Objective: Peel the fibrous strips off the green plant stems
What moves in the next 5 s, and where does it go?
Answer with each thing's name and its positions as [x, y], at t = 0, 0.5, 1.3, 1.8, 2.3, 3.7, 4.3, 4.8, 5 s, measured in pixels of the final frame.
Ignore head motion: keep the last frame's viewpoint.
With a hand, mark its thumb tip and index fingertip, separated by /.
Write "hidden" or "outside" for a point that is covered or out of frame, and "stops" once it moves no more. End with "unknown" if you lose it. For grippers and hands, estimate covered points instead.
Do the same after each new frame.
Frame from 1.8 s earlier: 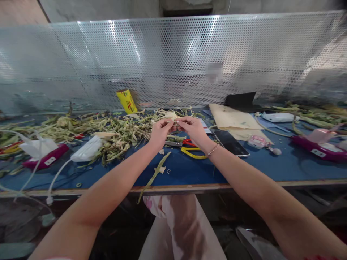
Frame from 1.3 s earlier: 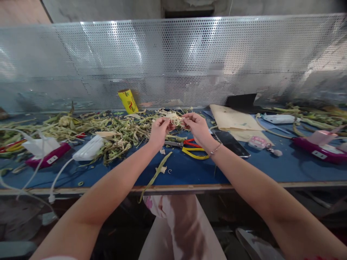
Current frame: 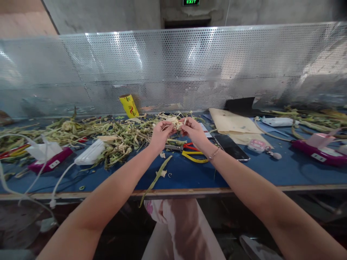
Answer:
left hand: [175, 125]/[170, 124] [178, 128]/[173, 123] [175, 125]/[171, 129] [178, 129]/[175, 130] [180, 132]/[178, 132] [178, 131]/[175, 131] [181, 135]/[179, 135] stops

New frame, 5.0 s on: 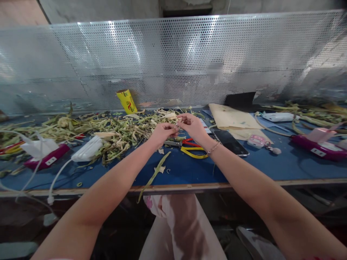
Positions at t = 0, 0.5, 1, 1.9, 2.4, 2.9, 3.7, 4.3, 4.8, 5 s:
left hand: [181, 129]/[178, 129] [177, 120]/[177, 126] [178, 127]/[177, 125] [179, 128]/[178, 123] [178, 125]/[173, 123] [177, 124]/[172, 123] [176, 124]/[172, 123] [175, 124]/[172, 122] [173, 123]/[170, 121] [172, 122]/[169, 121]
right hand: [177, 123]/[175, 118] [176, 124]/[171, 124] [178, 124]/[170, 121] [179, 121]/[176, 119] [179, 121]/[174, 119] [180, 121]/[174, 120] [178, 123]/[174, 124] [180, 122]/[175, 118] [178, 126]/[175, 116] [177, 129]/[174, 115]

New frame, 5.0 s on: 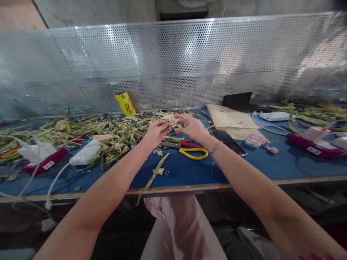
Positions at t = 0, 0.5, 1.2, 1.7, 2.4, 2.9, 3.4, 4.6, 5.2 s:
left hand: [170, 124]/[167, 122] [173, 125]/[168, 124] [173, 125]/[169, 124] [173, 125]/[168, 124] [175, 131]/[171, 124] [177, 131]/[169, 124] [177, 132]/[174, 124] [178, 131]/[178, 122] [178, 132]/[178, 120]
right hand: [175, 130]/[172, 117] [177, 127]/[174, 119] [177, 127]/[174, 120] [175, 129]/[172, 122] [178, 131]/[170, 121] [177, 132]/[169, 122] [178, 134]/[169, 121] [180, 118]/[181, 123] [186, 114]/[187, 118]

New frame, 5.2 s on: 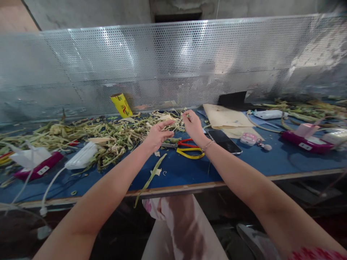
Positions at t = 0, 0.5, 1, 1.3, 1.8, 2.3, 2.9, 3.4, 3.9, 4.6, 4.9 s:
small pale green plant stem: [167, 128] [170, 129] [174, 126] [173, 125] [176, 127] [173, 126] stops
left hand: [174, 132]/[174, 121] [176, 135]/[177, 125] [173, 135]/[175, 125] [176, 131]/[174, 126] [178, 134]/[177, 126] [173, 128]/[172, 125] [177, 133]/[175, 125] [173, 132]/[172, 122] [175, 133]/[176, 132] stops
right hand: [182, 115]/[183, 118] [185, 113]/[186, 118] [174, 120]/[178, 128] [174, 122]/[175, 126] [177, 119]/[178, 123] [175, 121]/[176, 124] [175, 120]/[176, 124] [177, 120]/[178, 123] [176, 121]/[177, 124] [176, 119]/[177, 123] [174, 122]/[175, 125]

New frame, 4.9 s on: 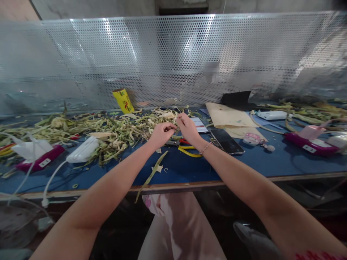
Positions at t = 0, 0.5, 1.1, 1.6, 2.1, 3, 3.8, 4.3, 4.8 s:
left hand: [175, 130]/[178, 131] [180, 127]/[176, 131] [182, 129]/[177, 131] [174, 122]/[169, 125] [174, 122]/[169, 125] [172, 122]/[169, 124] [177, 129]/[173, 128] [178, 131]/[176, 127] [173, 119]/[169, 126]
right hand: [177, 119]/[178, 122] [174, 122]/[174, 125] [174, 121]/[175, 124] [179, 121]/[179, 122] [174, 126]/[174, 127] [174, 125]/[174, 128] [175, 120]/[179, 123] [176, 118]/[181, 122] [169, 119]/[175, 124]

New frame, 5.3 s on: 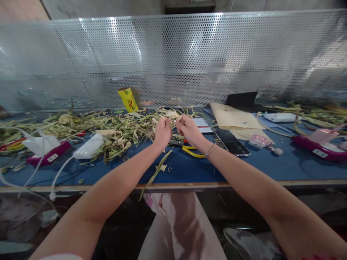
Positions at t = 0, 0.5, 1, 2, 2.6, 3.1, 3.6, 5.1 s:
small pale green plant stem: [172, 121] [177, 121] [180, 123] [180, 125] [181, 126] [180, 132] [176, 124] [179, 125]
left hand: [173, 117]/[170, 121] [181, 121]/[176, 124] [183, 125]/[178, 128] [181, 126]/[181, 127] [180, 129]/[181, 128] [181, 127]/[179, 131] [177, 120]/[173, 126] [179, 124]/[176, 126]
right hand: [173, 120]/[177, 124] [179, 115]/[185, 121] [181, 115]/[187, 120] [178, 120]/[185, 124] [179, 121]/[187, 125] [179, 119]/[184, 124] [180, 120]/[179, 123] [179, 121]/[182, 121]

